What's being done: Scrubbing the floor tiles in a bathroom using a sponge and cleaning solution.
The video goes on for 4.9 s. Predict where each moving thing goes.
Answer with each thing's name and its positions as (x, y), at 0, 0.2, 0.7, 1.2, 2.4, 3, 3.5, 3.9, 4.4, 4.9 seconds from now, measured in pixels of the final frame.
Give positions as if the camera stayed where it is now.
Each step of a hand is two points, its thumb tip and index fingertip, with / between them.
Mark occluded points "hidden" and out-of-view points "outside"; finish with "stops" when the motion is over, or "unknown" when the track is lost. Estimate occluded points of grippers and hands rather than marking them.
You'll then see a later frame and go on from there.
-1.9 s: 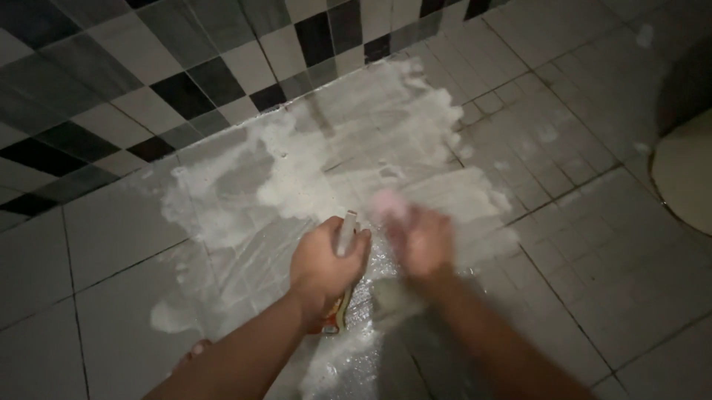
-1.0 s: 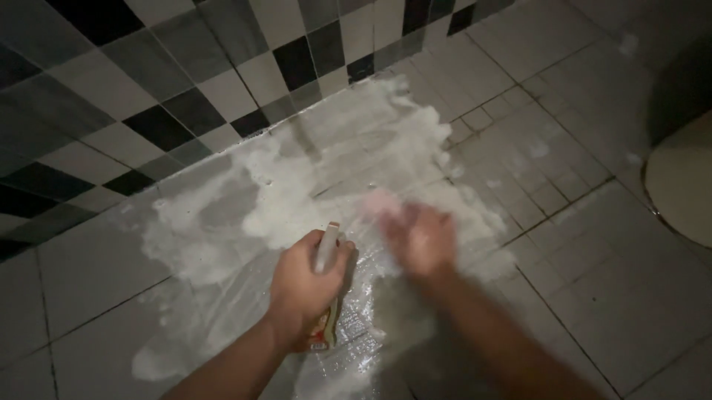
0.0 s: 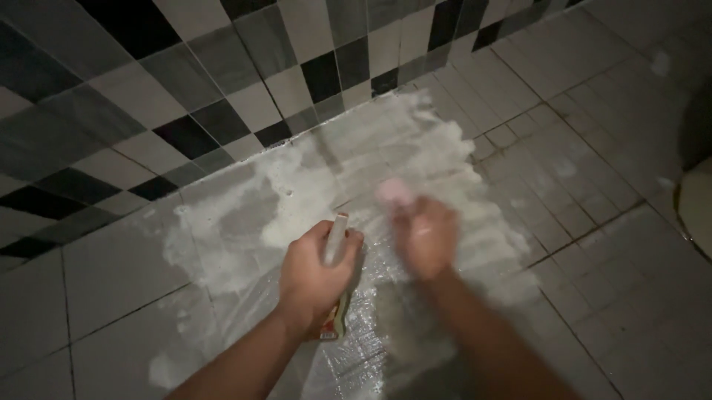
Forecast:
pink scrubbing sponge: (397, 199) (354, 251) (355, 199) (437, 167) (461, 214) (485, 227) (491, 247) (432, 318) (446, 291) (479, 277)
spray bottle of cleaner: (332, 293) (322, 287) (309, 286) (321, 291) (323, 343) (335, 344) (341, 346) (345, 359) (347, 360) (341, 349)
left hand: (357, 238)/(345, 238) (351, 229)/(338, 228) (334, 230)/(323, 233) (360, 232)/(352, 234) (375, 278)/(341, 262) (398, 291)/(359, 267) (404, 303)/(380, 292) (418, 329)/(391, 305) (424, 335)/(396, 315) (412, 304)/(375, 274)
right hand: (397, 209)/(405, 210) (350, 249)/(344, 225) (355, 214)/(359, 207) (437, 183)/(444, 173) (456, 234)/(461, 218) (478, 251)/(483, 233) (488, 261)/(494, 249) (427, 344)/(433, 326) (450, 317)/(451, 294) (473, 303)/(486, 288)

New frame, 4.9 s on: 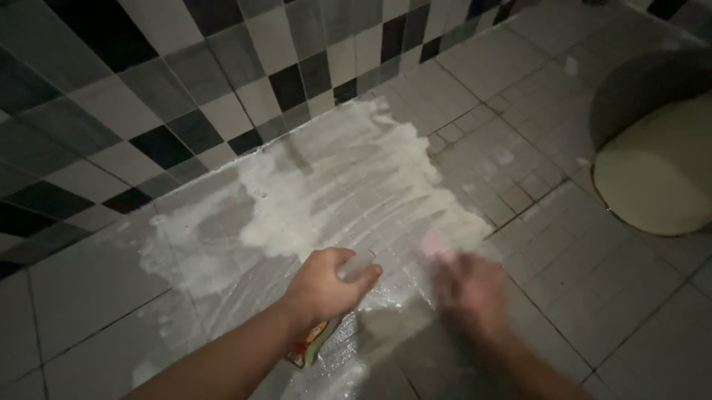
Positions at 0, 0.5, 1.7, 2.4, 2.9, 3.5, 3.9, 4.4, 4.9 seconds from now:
pink scrubbing sponge: (439, 252) (477, 234) (451, 210) (450, 213) (445, 207) (395, 212) (332, 239) (394, 176) (416, 156)
spray bottle of cleaner: (322, 321) (316, 317) (325, 317) (315, 313) (304, 296) (291, 253) (279, 220) (270, 219) (272, 218)
left hand: (380, 272)/(348, 255) (370, 267)/(340, 253) (383, 268)/(351, 251) (371, 258)/(339, 244) (359, 245)/(329, 232) (357, 222)/(345, 228) (347, 194)/(349, 204) (335, 195)/(332, 199) (331, 185)/(324, 190)
right hand: (436, 276)/(446, 262) (472, 252)/(480, 238) (446, 227)/(451, 214) (447, 234)/(453, 224) (441, 225)/(433, 209) (400, 230)/(401, 223) (342, 260)/(344, 245) (388, 192)/(392, 189) (412, 170)/(418, 166)

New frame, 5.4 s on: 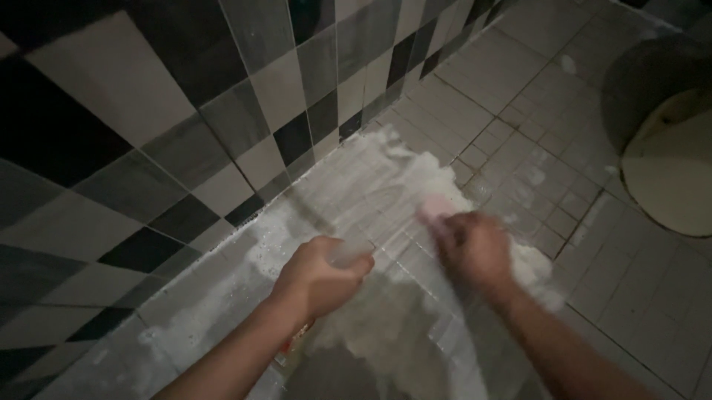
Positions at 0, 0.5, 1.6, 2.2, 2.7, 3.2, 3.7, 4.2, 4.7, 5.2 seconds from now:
pink scrubbing sponge: (438, 213) (367, 266) (359, 289) (379, 330) (449, 289) (506, 275) (512, 269) (474, 295) (388, 346) (381, 285)
spray bottle of cleaner: (308, 314) (309, 293) (315, 308) (315, 347) (330, 357) (346, 374) (343, 371) (337, 362) (332, 352) (319, 345)
left hand: (369, 261)/(336, 246) (345, 238)/(317, 231) (357, 248)/(330, 239) (363, 292)/(356, 281) (386, 308)/(369, 303) (409, 329)/(393, 320) (404, 327)/(382, 306) (400, 321)/(381, 309) (389, 306)/(373, 296) (367, 287)/(357, 284)
right hand: (443, 235)/(448, 232) (380, 295)/(380, 283) (364, 312)/(361, 291) (400, 351)/(395, 332) (451, 316)/(453, 310) (511, 299)/(509, 288) (511, 293)/(513, 283) (478, 323)/(481, 318) (398, 363)/(400, 354) (381, 306)/(384, 301)

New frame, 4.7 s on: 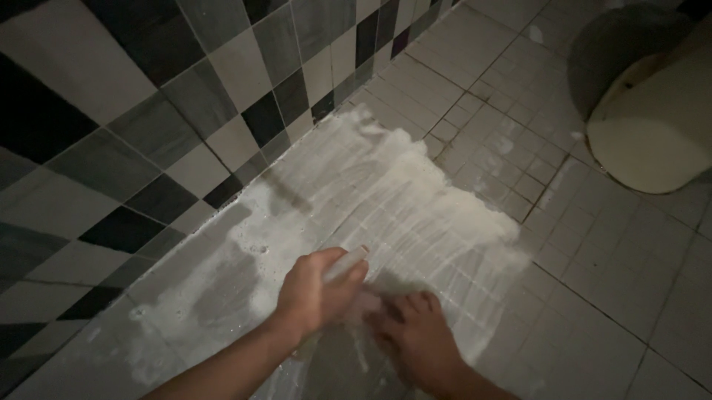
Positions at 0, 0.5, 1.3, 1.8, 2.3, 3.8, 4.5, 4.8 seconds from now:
pink scrubbing sponge: (368, 307) (363, 254) (347, 248) (360, 270) (426, 227) (417, 341) (409, 256) (371, 244)
spray bottle of cleaner: (315, 313) (302, 307) (291, 304) (295, 316) (302, 342) (336, 361) (319, 341) (306, 328)
left hand: (366, 268)/(353, 262) (345, 252)/(337, 251) (326, 240)/(317, 242) (343, 258)/(327, 257) (361, 290)/(336, 278) (396, 325)/(381, 315) (374, 291)/(357, 283) (364, 264)/(342, 275)
right hand: (378, 321)/(379, 312) (363, 274)/(366, 269) (350, 269)/(345, 252) (369, 298)/(364, 278) (426, 248)/(429, 233) (429, 367)/(425, 349) (420, 286)/(422, 279) (382, 262)/(383, 255)

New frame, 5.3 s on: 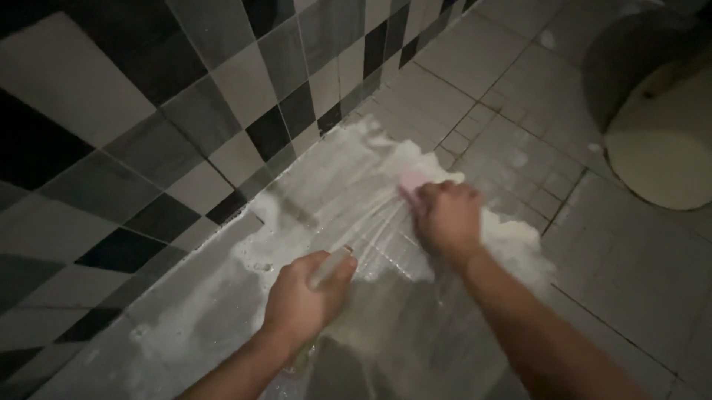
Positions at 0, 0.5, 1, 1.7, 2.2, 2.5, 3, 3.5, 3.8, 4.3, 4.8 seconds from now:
pink scrubbing sponge: (415, 186) (413, 174) (395, 224) (402, 242) (374, 302) (454, 235) (477, 257) (457, 313) (474, 267) (487, 218) (388, 242)
spray bottle of cleaner: (308, 328) (302, 321) (310, 327) (306, 350) (312, 360) (307, 372) (325, 386) (329, 378) (317, 371) (310, 370) (304, 333)
left hand: (355, 266)/(338, 270) (352, 251)/(331, 264) (361, 265)/(326, 256) (363, 281)/(326, 274) (363, 283)/(351, 312) (364, 293)/(337, 295) (400, 330)/(370, 323) (403, 317)/(391, 317) (382, 302)/(368, 320) (368, 295)/(359, 313) (347, 256)/(342, 276)
right hand: (412, 199)/(421, 196) (416, 192)/(422, 179) (398, 256)/(397, 241) (407, 262)/(408, 255) (380, 316)/(378, 295) (454, 258)/(457, 244) (481, 277)/(484, 273) (469, 346)/(462, 336) (483, 297)/(488, 308) (483, 234)/(487, 226) (400, 261)/(405, 258)

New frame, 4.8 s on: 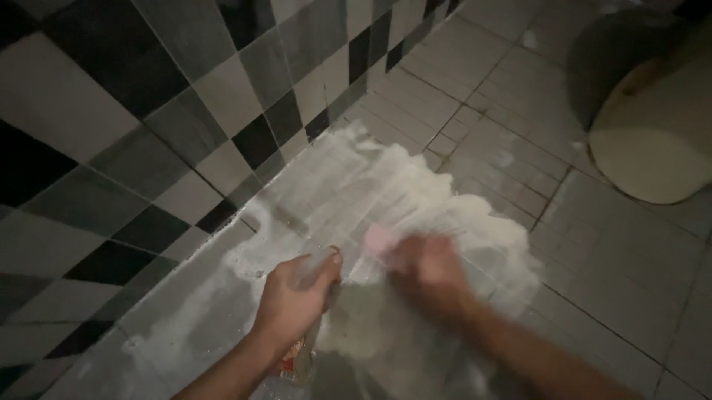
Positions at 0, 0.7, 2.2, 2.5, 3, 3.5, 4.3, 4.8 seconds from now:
pink scrubbing sponge: (382, 243) (367, 212) (403, 187) (347, 293) (349, 309) (427, 218) (385, 299) (466, 225)
spray bottle of cleaner: (300, 334) (287, 324) (296, 335) (294, 345) (297, 350) (303, 357) (316, 373) (323, 382)
left hand: (339, 258)/(336, 278) (315, 246)/(305, 259) (336, 265)/(332, 284) (336, 270)/(326, 283) (339, 272)/(324, 278) (349, 281)/(334, 289) (373, 301)/(355, 308) (386, 315)/(372, 321)
right hand: (393, 261)/(399, 258) (380, 236)/(380, 230) (404, 208)/(409, 199) (345, 311)/(341, 297) (352, 328)/(341, 315) (431, 239)/(437, 233) (389, 334)/(387, 311) (469, 245)/(476, 231)

